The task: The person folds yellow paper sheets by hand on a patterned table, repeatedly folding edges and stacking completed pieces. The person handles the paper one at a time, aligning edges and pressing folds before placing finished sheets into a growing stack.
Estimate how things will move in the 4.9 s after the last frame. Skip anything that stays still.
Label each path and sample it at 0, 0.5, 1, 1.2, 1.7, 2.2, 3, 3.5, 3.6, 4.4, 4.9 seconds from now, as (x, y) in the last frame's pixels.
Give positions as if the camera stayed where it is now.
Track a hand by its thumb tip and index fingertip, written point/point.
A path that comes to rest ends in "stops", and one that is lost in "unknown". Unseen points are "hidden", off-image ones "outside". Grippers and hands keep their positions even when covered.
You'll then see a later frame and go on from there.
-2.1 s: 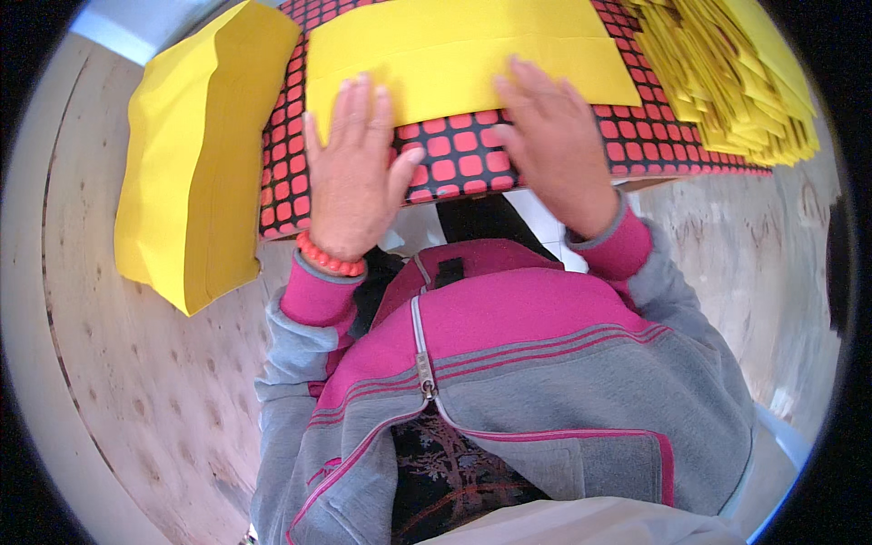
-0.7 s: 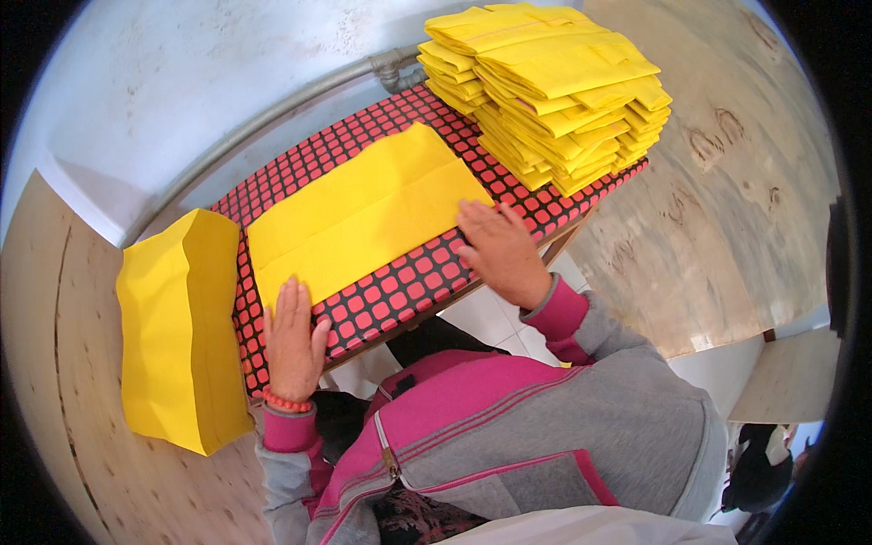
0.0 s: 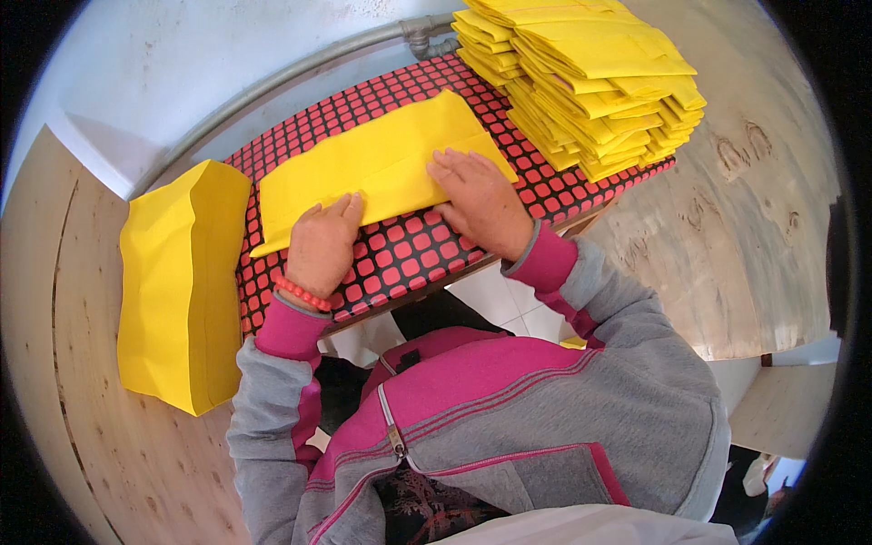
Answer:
yellow paper sheet: (384, 166) (407, 185) (386, 225) (371, 238) (405, 272) (394, 253) (384, 231) (374, 215) (375, 211) (382, 203) (384, 200)
left hand: (342, 228)/(359, 195) (311, 220)/(300, 196) (364, 275)/(371, 253) (349, 297)/(353, 268) (328, 304)/(349, 262) (312, 264)/(335, 239) (322, 308)/(325, 275) (290, 281)/(293, 271) (286, 274)/(289, 262) (274, 262)/(272, 266) (272, 262)/(271, 266)
right hand: (444, 204)/(439, 171) (497, 238)/(489, 224) (396, 326)/(391, 312) (443, 279)/(437, 242) (460, 248)/(433, 223) (452, 249)/(436, 240) (395, 272)/(396, 265) (512, 190)/(499, 180) (508, 177)/(497, 166) (490, 158)/(500, 154) (494, 157)/(496, 141)

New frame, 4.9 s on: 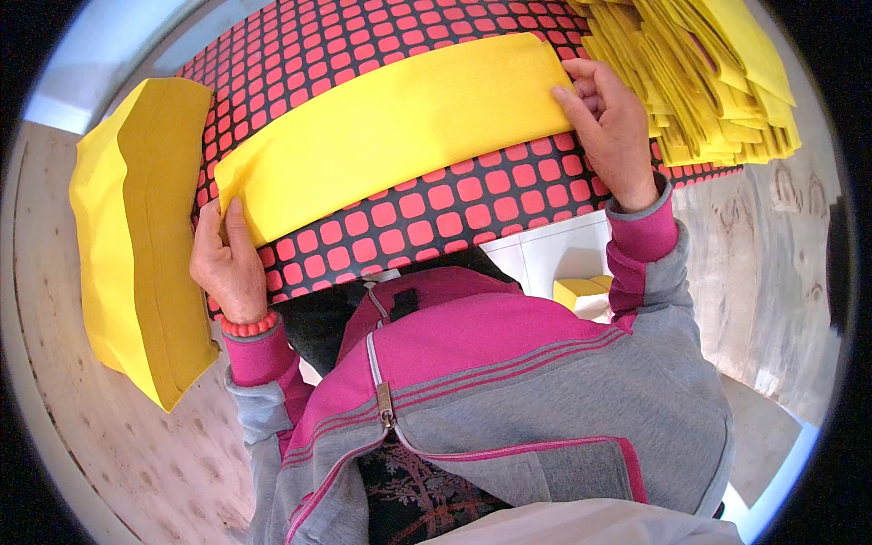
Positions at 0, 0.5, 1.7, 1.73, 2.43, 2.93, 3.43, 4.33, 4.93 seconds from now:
yellow paper sheet: (392, 123) (354, 141) (393, 127) (392, 128) (396, 126) (394, 129) (389, 129) (361, 138) (361, 140)
left hand: (233, 202)/(233, 206) (231, 205)/(222, 198) (357, 173)/(337, 114) (389, 173)/(370, 109) (414, 154)/(397, 97) (420, 160)/(400, 98) (423, 165)/(403, 100) (355, 218)/(322, 201) (302, 245)/(275, 241)
right hand: (558, 91)/(564, 70) (560, 82)/(561, 57) (555, 84)/(563, 63) (555, 84)/(563, 62) (443, 163)/(434, 126) (488, 154)/(506, 125) (525, 147)/(541, 133) (442, 111)/(422, 59) (440, 119)/(422, 56)

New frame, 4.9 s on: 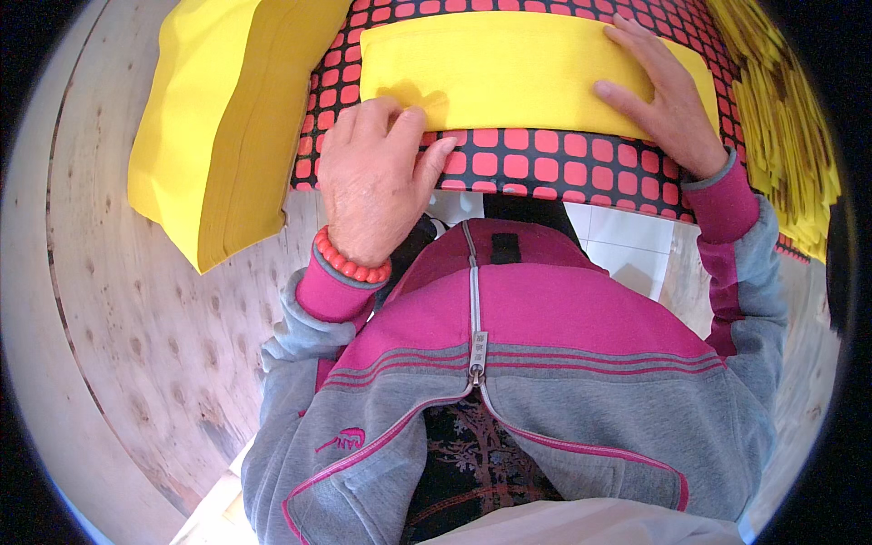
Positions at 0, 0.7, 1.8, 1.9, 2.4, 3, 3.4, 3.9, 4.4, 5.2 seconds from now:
yellow paper sheet: (542, 71) (544, 68) (561, 68) (569, 75) (559, 70) (552, 69) (545, 68) (522, 154) (566, 264) outside
left hand: (440, 145)/(414, 127) (628, 74)/(599, 13) (470, 69)/(445, 19) (549, 68)/(538, 12) (441, 80)/(407, 28) (454, 86)/(427, 34) (504, 238)/(531, 201) (528, 192)/(546, 177) (527, 255)/(563, 215) outside
right hand: (608, 89)/(612, 28) (607, 86)/(610, 26) (680, 62)/(678, 27) (624, 59)/(614, 15) (682, 76)/(682, 47) (669, 67)/(667, 41) (664, 66)/(679, 51) (627, 237)/(635, 235) (640, 91)/(531, 171) unknown

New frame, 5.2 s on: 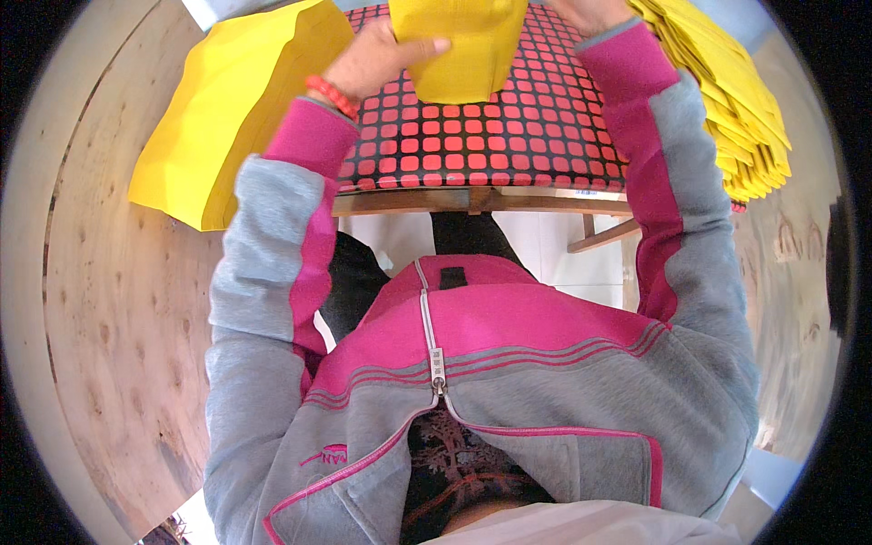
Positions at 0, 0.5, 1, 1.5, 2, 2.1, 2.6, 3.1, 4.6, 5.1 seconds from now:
yellow paper sheet: (461, 25) (455, 62) (448, 89) (449, 80) (448, 85) (449, 86) (449, 93) (448, 93) (477, 89) (477, 89)
left hand: (441, 45)/(448, 30) (439, 76)/(448, 68) (403, 128)/(390, 134) (467, 147)/(445, 99) (468, 177)/(445, 108) (471, 180)/(449, 109) (473, 205)/(466, 125) (443, 250)/(458, 201) (440, 227)/(453, 223) (453, 188)/(478, 203)
right hand: outside outside (498, 51)/(491, 63) (462, 61)/(451, 47) (434, 86)/(413, 66) (432, 73)/(413, 53) (435, 26)/(429, 8) outside (518, 169)/(486, 180) (533, 170)/(505, 176)

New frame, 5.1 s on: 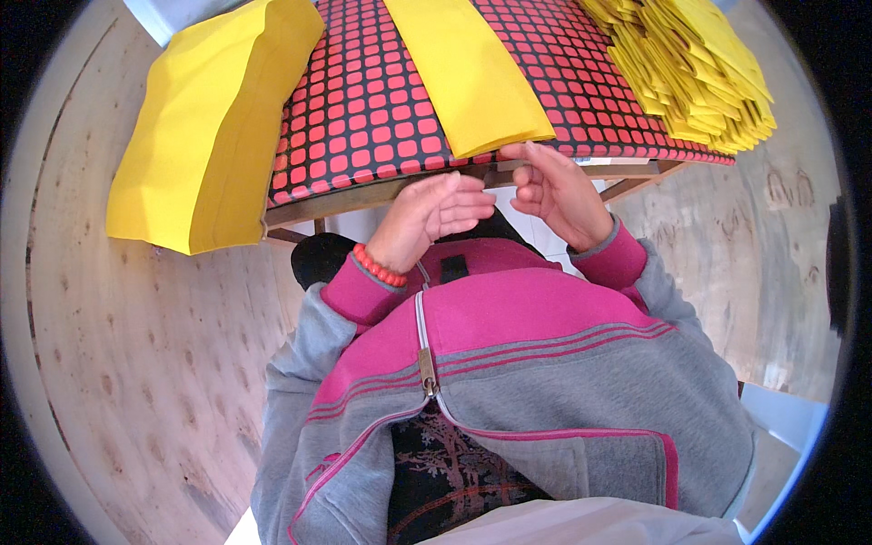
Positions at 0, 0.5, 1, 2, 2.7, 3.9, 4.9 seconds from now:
yellow paper sheet: (463, 65) (463, 65) (460, 65) (504, 110) (529, 94) (730, 25) (743, 60)
left hand: (450, 172)/(477, 185) (404, 151)/(416, 141) (429, 137)/(436, 129) (515, 177)/(523, 176) (511, 212)/(512, 234) (398, 262)/(399, 258) (392, 258)/(389, 260)
right hand: (531, 145)/(501, 154) (558, 94)/(557, 97) (511, 91)/(519, 109) (588, 207)/(535, 206) (595, 164)/(587, 138) (764, 75)/(753, 64) (773, 101)/(769, 105)

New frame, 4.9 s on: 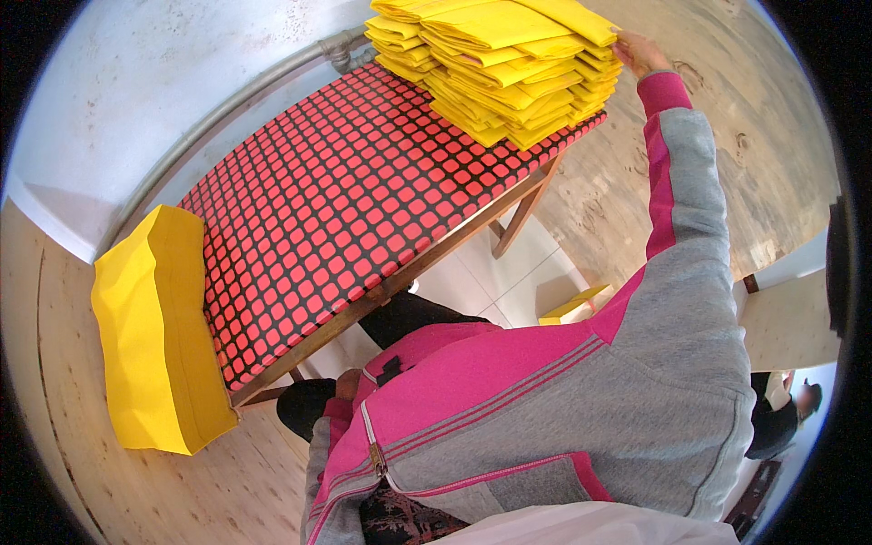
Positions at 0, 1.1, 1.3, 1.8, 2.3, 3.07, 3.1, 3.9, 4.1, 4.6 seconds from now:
yellow paper sheet: (132, 334) (132, 334) (132, 334) (132, 334) (132, 334) (153, 343) (156, 344) (164, 333) stops
left hand: (366, 373)/(365, 374) (364, 359)/(369, 361) (362, 359)/(367, 360) (365, 354)/(369, 356) (364, 355)/(370, 355) (169, 461)/(165, 442) (168, 454)/(163, 434) (178, 451)/(172, 434) (183, 452)/(177, 437) (181, 439)/(175, 433)
right hand: (611, 24)/(610, 31) (341, 343)/(345, 338) (319, 308)/(311, 294) (317, 301)/(310, 284) (320, 297)/(314, 283) (201, 448)/(186, 450) (197, 446)/(182, 451) (185, 432)/(177, 432) (181, 434)/(179, 430) (183, 432)/(174, 424)

